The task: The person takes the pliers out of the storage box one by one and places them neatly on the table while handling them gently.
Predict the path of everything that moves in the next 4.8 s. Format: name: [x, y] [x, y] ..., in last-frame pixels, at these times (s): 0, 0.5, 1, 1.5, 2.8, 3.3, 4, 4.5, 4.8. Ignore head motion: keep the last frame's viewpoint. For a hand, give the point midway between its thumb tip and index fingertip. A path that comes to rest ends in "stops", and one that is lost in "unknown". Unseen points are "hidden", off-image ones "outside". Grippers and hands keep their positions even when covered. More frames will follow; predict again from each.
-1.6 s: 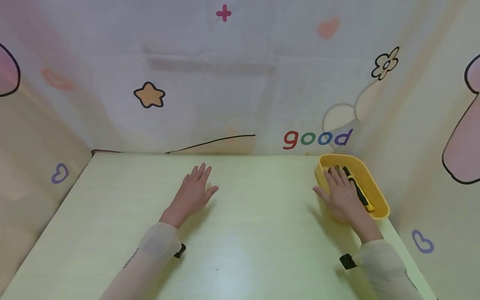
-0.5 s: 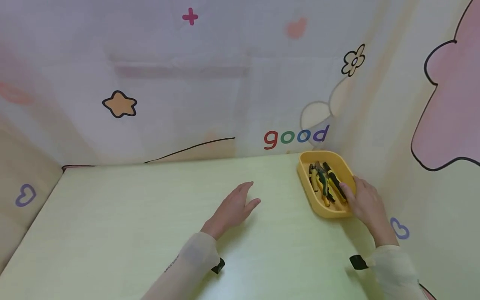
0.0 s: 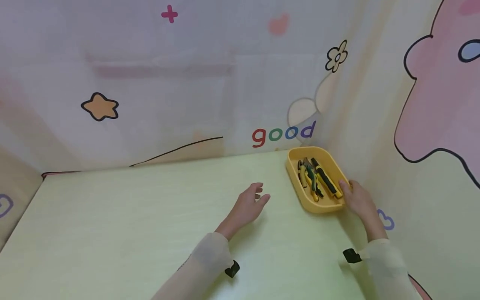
yellow plastic storage box: [317, 179] [318, 179] [314, 182] [310, 188] [299, 193] [294, 195] [284, 198] [278, 200] [275, 201]
left hand: [267, 186] [275, 190] [284, 190] [285, 194] [276, 201] [271, 204] [262, 208] [257, 211] [254, 212]
right hand: [341, 179] [340, 193] [335, 200] [331, 205] [323, 210] [317, 211] [309, 212] [304, 214] [301, 213]

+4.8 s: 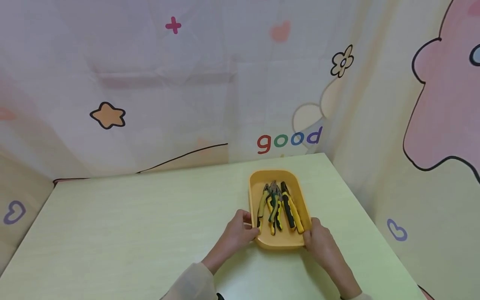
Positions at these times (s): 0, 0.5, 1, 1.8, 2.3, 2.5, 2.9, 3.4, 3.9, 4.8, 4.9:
yellow plastic storage box: [278, 209] [272, 211] [269, 212] [261, 215] [254, 215] [255, 215] [249, 218] [243, 219] [237, 221] [226, 224] [225, 225]
left hand: [258, 220] [253, 223] [249, 224] [240, 226] [234, 228] [234, 229] [228, 230] [223, 233] [216, 234] [205, 239] [204, 239]
right hand: [307, 221] [302, 223] [297, 224] [289, 226] [282, 227] [281, 227] [275, 231] [269, 232] [263, 234] [252, 237] [251, 238]

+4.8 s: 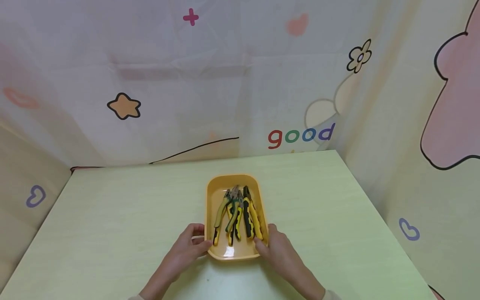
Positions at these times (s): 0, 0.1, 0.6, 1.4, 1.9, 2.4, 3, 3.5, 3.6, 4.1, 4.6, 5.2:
yellow plastic storage box: [235, 217] [234, 217] [229, 218] [220, 220] [215, 222] stops
left hand: [215, 230] [214, 230] [209, 231] [201, 234] [195, 235] [192, 237] [191, 236] [192, 230] [195, 229] [212, 217] [215, 216] [209, 214]
right hand: [261, 230] [260, 231] [255, 232] [247, 234] [241, 236] [238, 236] [243, 231] stops

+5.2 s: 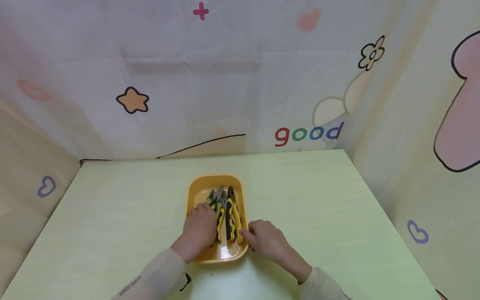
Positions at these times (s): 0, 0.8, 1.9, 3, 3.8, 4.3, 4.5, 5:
green and yellow handled pliers: [213, 207] [213, 206] [212, 205] [201, 205] [168, 197] [146, 198] [138, 198] [117, 194]
left hand: [214, 210] [218, 217] [221, 205] [207, 202] [177, 200] [156, 198] [148, 198] [126, 195]

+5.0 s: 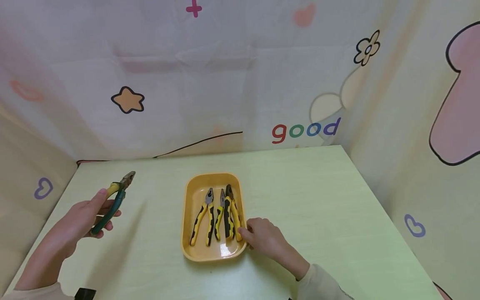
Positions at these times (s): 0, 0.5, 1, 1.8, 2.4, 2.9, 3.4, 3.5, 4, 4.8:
green and yellow handled pliers: [114, 195] [102, 199] [96, 202] [88, 202] [90, 201] [90, 205] [96, 210] [97, 210] [101, 214] [103, 216]
left hand: [124, 196] [113, 198] [107, 200] [98, 204] [99, 199] [99, 201] [104, 206] [105, 206] [109, 210] [112, 215]

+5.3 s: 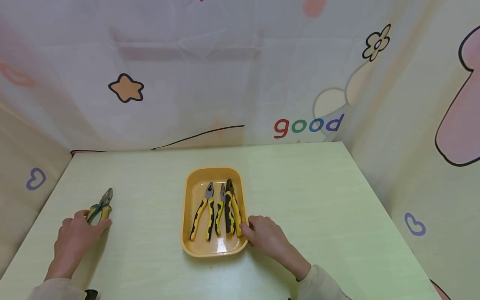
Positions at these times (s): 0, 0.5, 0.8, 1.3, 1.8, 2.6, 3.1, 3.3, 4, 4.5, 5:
left hand: [110, 211] [110, 211] [111, 212] [112, 213] [112, 213] [111, 213] [118, 206] [128, 200] [166, 198] [191, 202] [221, 205]
right hand: [247, 225] [247, 225] [247, 225] [247, 225] [247, 225] [247, 225] [247, 225] [247, 225] [246, 223] [243, 217] [245, 212]

